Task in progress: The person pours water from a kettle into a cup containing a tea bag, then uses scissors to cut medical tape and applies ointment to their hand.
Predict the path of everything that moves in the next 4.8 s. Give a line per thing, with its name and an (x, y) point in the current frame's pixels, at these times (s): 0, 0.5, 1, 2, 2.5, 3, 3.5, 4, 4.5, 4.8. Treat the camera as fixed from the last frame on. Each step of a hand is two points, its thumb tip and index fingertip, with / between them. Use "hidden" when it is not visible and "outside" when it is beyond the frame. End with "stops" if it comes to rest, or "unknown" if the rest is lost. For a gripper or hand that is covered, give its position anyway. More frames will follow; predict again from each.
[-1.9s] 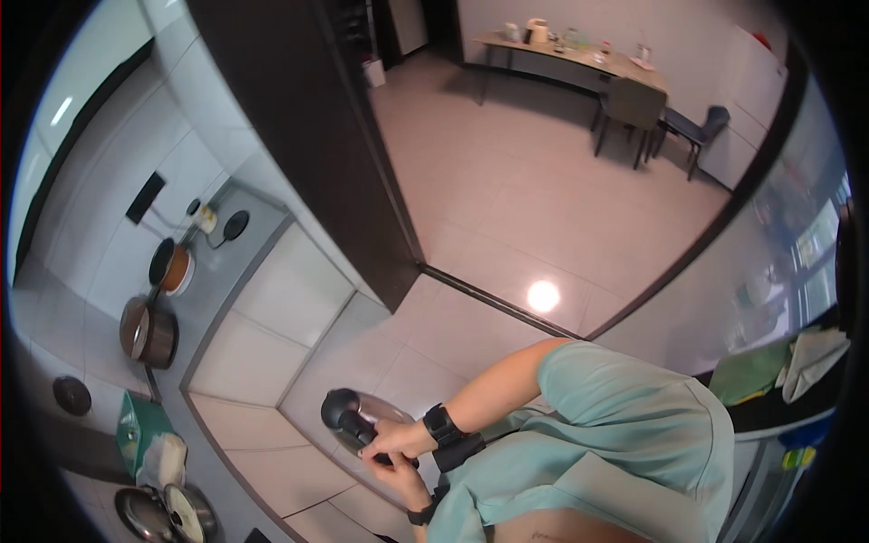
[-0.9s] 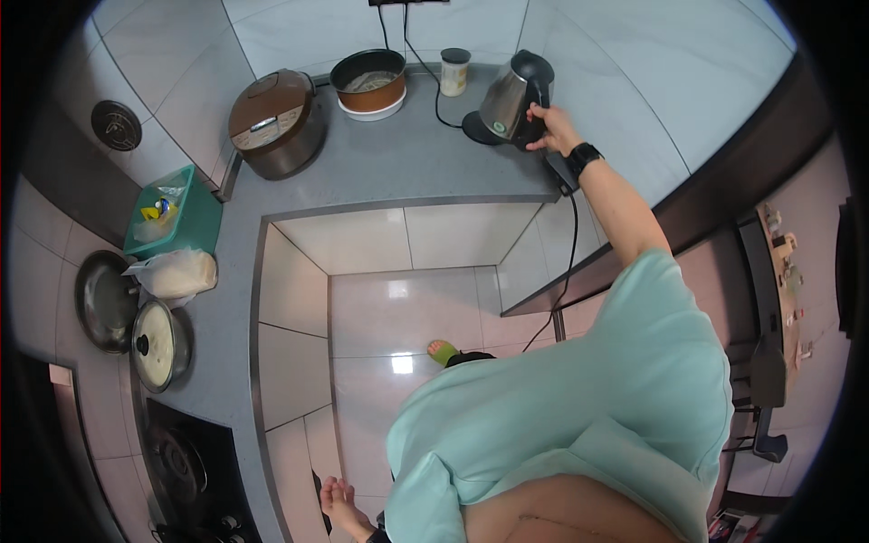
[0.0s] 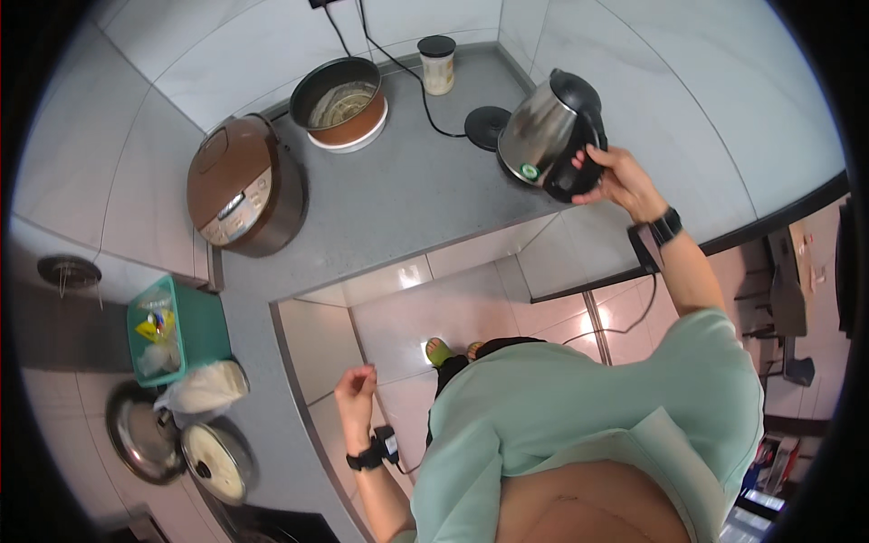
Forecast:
steel electric kettle: (551, 136) (546, 111) (498, 93) (499, 99) (495, 110) stops
left hand: (371, 371)/(370, 368) (411, 295)/(412, 291) (373, 351)/(374, 350) (367, 349)/(368, 350) (406, 389)/(406, 387) (450, 472)/(454, 471) (543, 537)/(541, 534) outside outside outside
right hand: (588, 140)/(580, 144) (576, 130)/(570, 131) (524, 100)/(522, 104) (525, 104)/(524, 107) (549, 124)/(551, 121) (440, 293)/(438, 295) (441, 522)/(435, 522) outside outside outside

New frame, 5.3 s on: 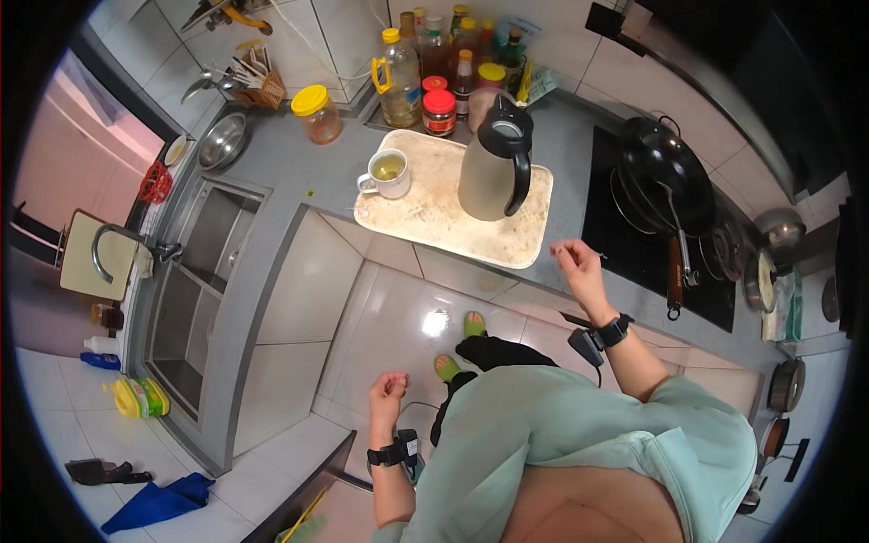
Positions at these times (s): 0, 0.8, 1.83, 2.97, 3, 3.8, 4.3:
grey thermos jug with black handle: (494, 163) (500, 164) (572, 238) outside outside outside outside
white mug of tea with spoon: (388, 174) (388, 174) (396, 176) (658, 474) (658, 482) outside outside
left hand: (402, 376)/(404, 373) (365, 235)/(368, 234) (373, 186)/(369, 198) (661, 463)/(650, 461) (660, 469)/(651, 467) outside outside
right hand: (557, 247)/(553, 246) (506, 179)/(511, 185) (596, 282)/(601, 284) outside outside outside outside

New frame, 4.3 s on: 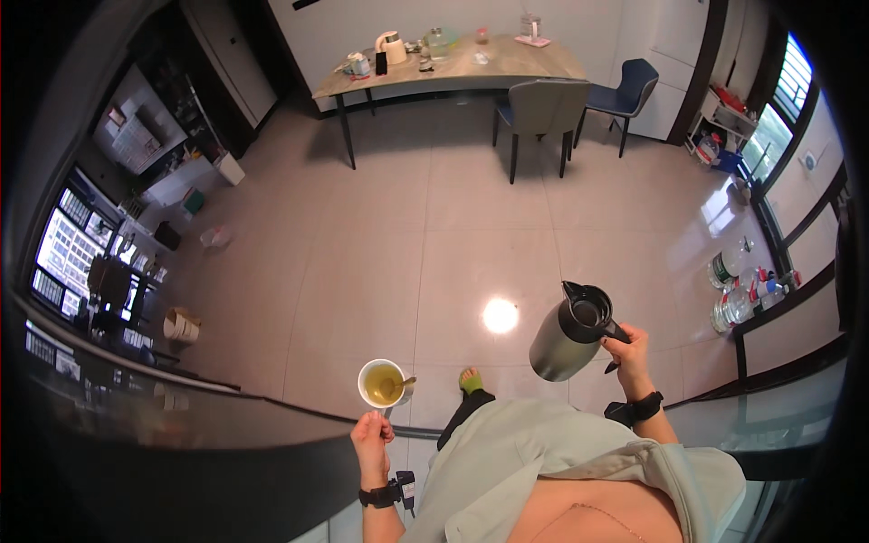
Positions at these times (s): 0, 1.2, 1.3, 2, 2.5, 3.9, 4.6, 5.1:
grey thermos jug with black handle: (570, 334) (494, 98) (492, 95) (467, 63) (470, 56) (474, 56) (473, 52) (476, 49)
white mug of tea with spoon: (382, 383) (391, 107) (391, 104) (392, 66) (397, 58) (402, 68) stops
left hand: (373, 408)/(383, 422) (380, 126)/(384, 132) (380, 123)/(384, 129) (384, 81)/(386, 84) (390, 72)/(392, 75) (391, 80)/(394, 83) (418, 84)/(418, 84) (433, 85)/(426, 80)
right hand: (603, 337)/(609, 338) (507, 81)/(511, 82) (505, 79)/(508, 80) (487, 40)/(481, 50) (486, 36)/(481, 44) (492, 46)/(492, 53) stops

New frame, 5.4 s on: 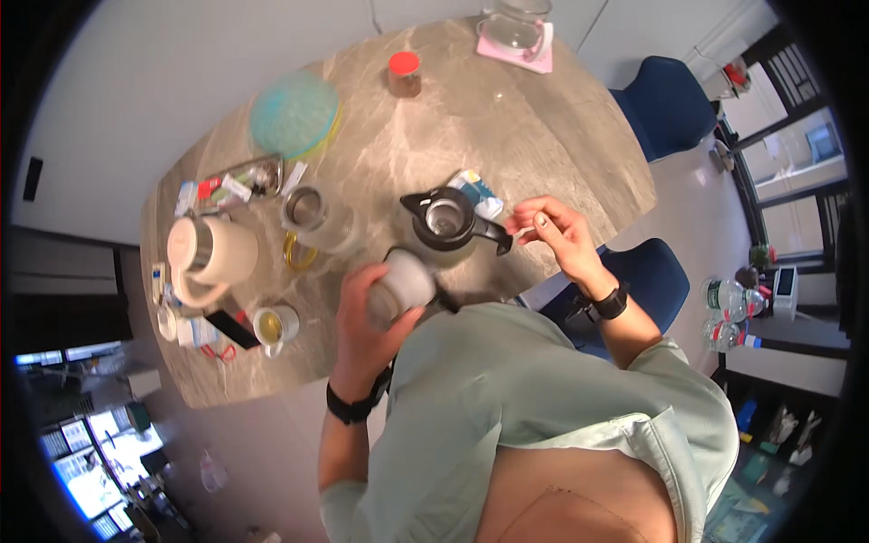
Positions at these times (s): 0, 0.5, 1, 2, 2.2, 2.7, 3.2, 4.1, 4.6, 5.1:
black and white thermos lid: (402, 285) (461, 245) (440, 215) (437, 222) (433, 225) (430, 222) (437, 220) (439, 219) stops
left hand: (412, 307)/(383, 267) (471, 281)/(441, 233) (339, 335)/(313, 317) (337, 360)/(333, 351) (343, 359)/(340, 352) (348, 361)/(344, 353) (348, 355)/(345, 349) (335, 370)/(335, 363) (334, 362)/(334, 356) (304, 365)/(304, 361)
right hand: (530, 227)/(515, 201) (498, 262)/(452, 189) (486, 225)/(415, 207) (477, 226)/(414, 222) (475, 222)/(411, 218) (458, 210)/(404, 169) (446, 225)/(408, 165) (455, 240)/(409, 181) (484, 231)/(454, 164) (491, 228)/(477, 182)

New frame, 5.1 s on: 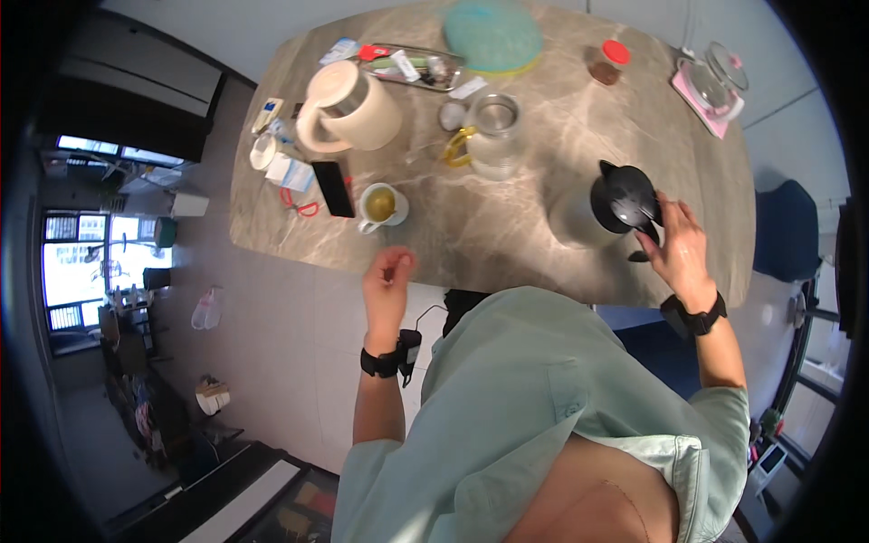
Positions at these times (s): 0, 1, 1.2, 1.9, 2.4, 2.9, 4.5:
left hand: (402, 256)/(404, 251) (348, 178)/(327, 151) (351, 178)/(332, 153) (352, 177)/(331, 155) (354, 179)/(326, 156) (338, 223)/(312, 206) (338, 312)/(331, 302)
right hand: (645, 233)/(659, 190) (652, 234)/(673, 209) (655, 236)/(675, 210) (655, 235)/(675, 212) (655, 235)/(674, 213) (659, 232)/(679, 214) (538, 398)/(548, 385)

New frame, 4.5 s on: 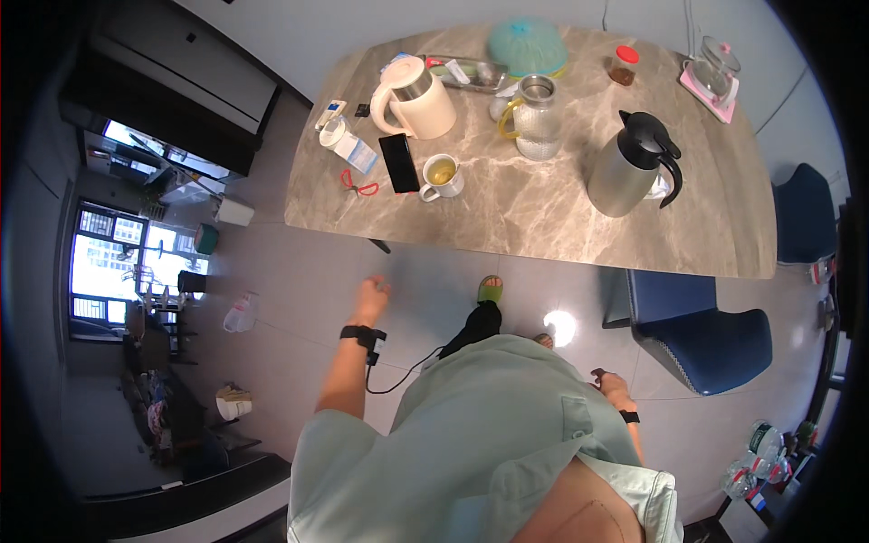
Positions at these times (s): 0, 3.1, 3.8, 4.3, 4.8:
small tan remote control: hidden (328, 103) (383, 62) (400, 69) (394, 68)
left hand: (390, 284)/(384, 276) (343, 108)/(338, 93) (398, 89)/(409, 56) (408, 93)/(415, 67) (336, 142)/(338, 127)
right hand: (585, 383)/(594, 371) (506, 415)/(513, 416) (500, 383)/(502, 385) (494, 394)/(496, 395) (510, 408)/(512, 407)

